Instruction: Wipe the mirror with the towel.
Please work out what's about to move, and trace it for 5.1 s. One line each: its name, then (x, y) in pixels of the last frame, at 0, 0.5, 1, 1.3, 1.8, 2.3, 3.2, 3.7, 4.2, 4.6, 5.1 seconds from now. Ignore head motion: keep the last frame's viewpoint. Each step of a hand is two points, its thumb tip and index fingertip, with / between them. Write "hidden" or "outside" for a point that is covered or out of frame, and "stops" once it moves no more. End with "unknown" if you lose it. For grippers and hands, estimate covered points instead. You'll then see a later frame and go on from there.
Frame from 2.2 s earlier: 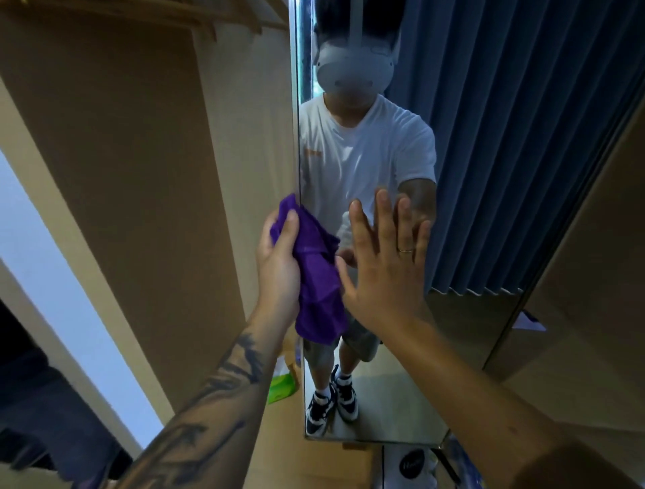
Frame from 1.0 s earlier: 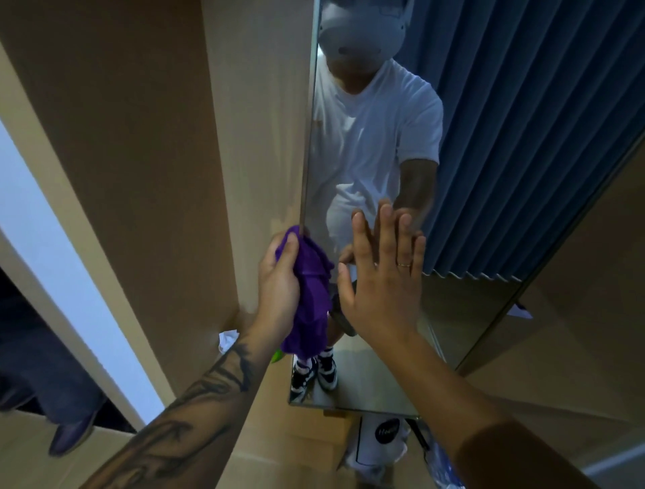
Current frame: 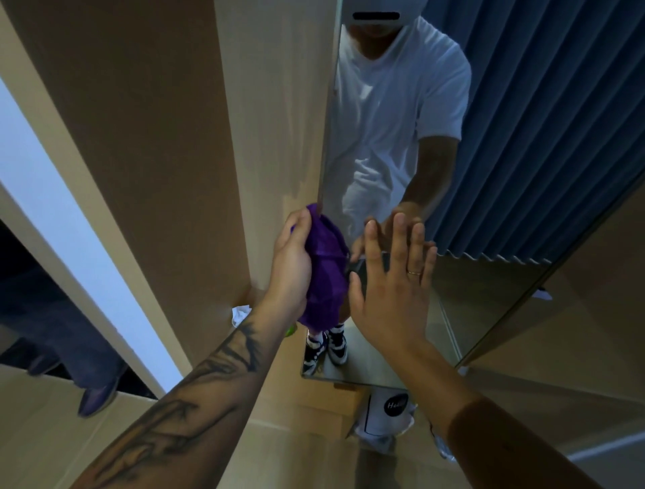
purple towel: (324, 269) (324, 275) (324, 278) (319, 297) (318, 314) (318, 321) (319, 323) (317, 327) (313, 302) (314, 289) (311, 320)
left hand: (306, 212)/(324, 213) (306, 220)/(323, 222) (306, 226)/(322, 229) (306, 250)/(321, 257) (306, 271)/(320, 275) (304, 281)/(316, 285) (302, 288)/(316, 287) (309, 285)/(318, 290) (314, 269)/(317, 261) (311, 258)/(318, 255) (308, 292)/(312, 276)
right hand: (356, 273)/(379, 222) (352, 275)/(377, 224) (355, 287)/(372, 239) (354, 287)/(371, 240) (354, 286)/(370, 241) (355, 283)/(368, 244) (348, 295)/(367, 264) (345, 297)/(364, 267) (343, 301)/(358, 275) (341, 315)/(354, 289) (340, 325)/(353, 298)

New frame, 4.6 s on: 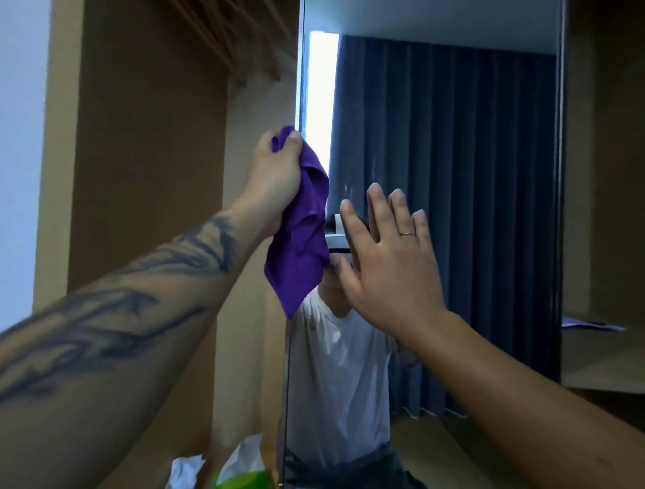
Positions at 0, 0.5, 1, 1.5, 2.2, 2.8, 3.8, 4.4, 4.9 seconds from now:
purple towel: (299, 224) (297, 280) (291, 383) (292, 370) (300, 273) (296, 343) (295, 385) (297, 375) (298, 387)
left hand: (293, 131)/(301, 143) (290, 187)/(296, 190) (285, 285)/(297, 287) (288, 274)/(296, 275) (294, 179)/(301, 189) (289, 246)/(298, 248) (289, 301)/(298, 303) (290, 285)/(298, 309) (288, 298)/(299, 315)
right hand: (339, 252)/(350, 202) (339, 256)/(349, 201) (335, 277)/(351, 224) (345, 297)/(359, 244) (346, 297)/(362, 245) (346, 297)/(361, 246) (346, 330)/(363, 280) (346, 337)/(369, 286) (354, 372)/(377, 320)

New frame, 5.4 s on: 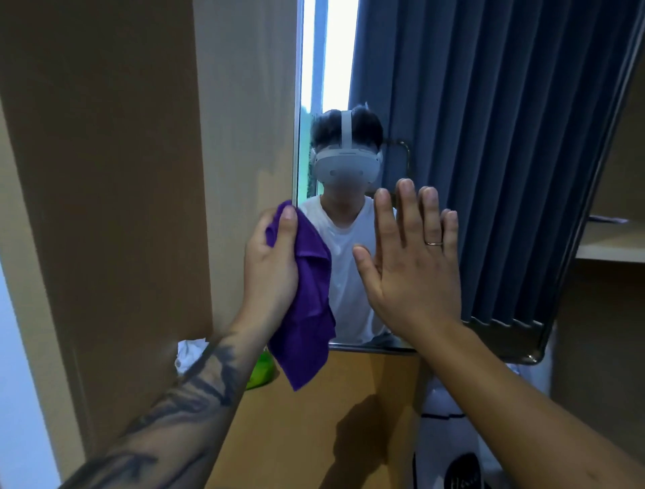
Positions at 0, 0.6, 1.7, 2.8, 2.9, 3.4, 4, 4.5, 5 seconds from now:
purple towel: (304, 297) (305, 332) (295, 339) (291, 432) (305, 430) (340, 416) (351, 428) (370, 443) (322, 424)
left hand: (289, 205)/(305, 216) (285, 247)/(302, 254) (288, 260)/(304, 270) (294, 347)/(312, 356) (307, 346)/(326, 351) (339, 345)/(345, 319) (344, 380)/(342, 327) (284, 262)/(301, 251) (286, 269)/(294, 301)
right hand: (363, 244)/(392, 189) (364, 251)/(391, 194) (362, 251)/(390, 197) (346, 314)/(365, 259) (343, 327)/(363, 277) (329, 417)/(360, 341) (354, 405)/(365, 351) (400, 395)/(409, 369) (353, 374)/(370, 345)

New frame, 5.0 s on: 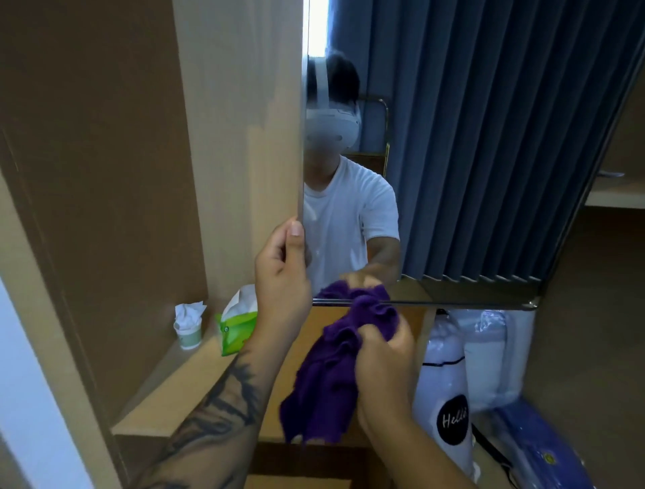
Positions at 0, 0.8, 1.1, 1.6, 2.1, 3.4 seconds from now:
purple towel: (333, 371) (297, 383) (325, 366) (337, 364) (327, 371) (365, 372)
left hand: (294, 221)/(303, 254) (296, 233)/(298, 219) (296, 240)/(297, 220) (298, 236)/(301, 215) (300, 234)/(297, 223) (298, 240)/(300, 226)
right hand: (361, 324)/(378, 297) (319, 323)/(332, 305) (349, 317)/(358, 306) (355, 315)/(350, 313) (333, 308)/(328, 306) (372, 309)/(369, 311)

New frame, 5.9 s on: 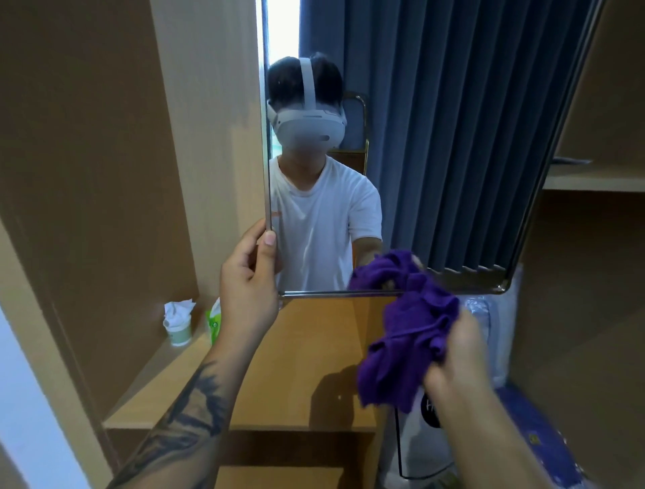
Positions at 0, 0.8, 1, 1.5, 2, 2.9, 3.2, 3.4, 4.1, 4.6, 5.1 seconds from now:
purple towel: (405, 343) (313, 357) (379, 348) (463, 334) (349, 341) (449, 343) (502, 338) (525, 299) (504, 297) (504, 307) (469, 343)
left hand: (267, 233)/(275, 224) (271, 234)/(275, 220) (270, 233)/(274, 218) (265, 235)/(270, 221) (269, 232)/(274, 236) (269, 232)/(282, 224) (269, 226)/(276, 224) (272, 226)/(257, 203) (417, 270)/(404, 208) (420, 269)/(403, 203) (426, 277)/(404, 204)
right hand: (438, 294)/(422, 287) (333, 305)/(328, 302) (397, 288)/(383, 290) (497, 297)/(483, 290) (375, 286)/(362, 285) (474, 308)/(470, 298) (536, 306)/(557, 295) (548, 273)/(570, 248) (527, 250)/(533, 238) (527, 259)/(529, 250) (510, 299)/(489, 294)

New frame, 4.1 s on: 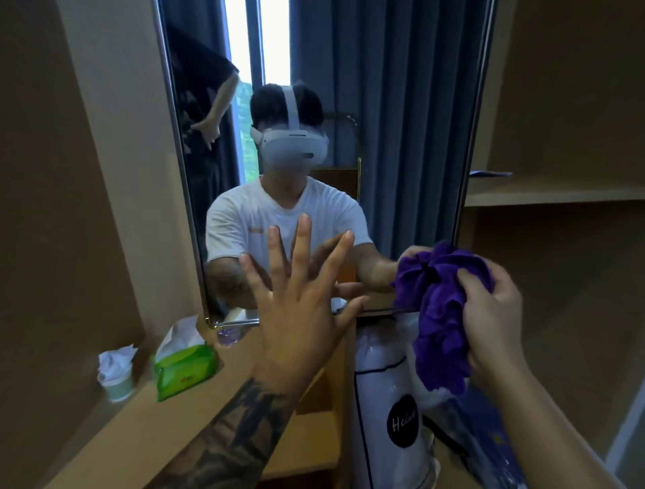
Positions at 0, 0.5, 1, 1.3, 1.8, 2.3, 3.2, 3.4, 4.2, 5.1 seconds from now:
purple towel: (443, 315) (445, 325) (419, 363) (413, 357) (445, 360) (447, 354) (446, 276) (449, 290) (458, 296) (473, 232)
left hand: (359, 295)/(340, 235) (363, 293)/(338, 229) (370, 301)/(340, 230) (369, 300)/(341, 231) (368, 301)/(341, 232) (369, 301)/(340, 232) (372, 300)/(341, 232) (372, 300)/(341, 231) (371, 303)/(342, 232) (389, 236)/(360, 146)
right hand: (459, 267)/(463, 255) (460, 275)/(461, 267) (451, 314)/(434, 310) (453, 304)/(425, 307) (464, 304)/(451, 298) (462, 284)/(447, 290) (471, 218)/(456, 228) (468, 231)/(456, 235) (456, 236)/(457, 232) (479, 168)/(471, 182)

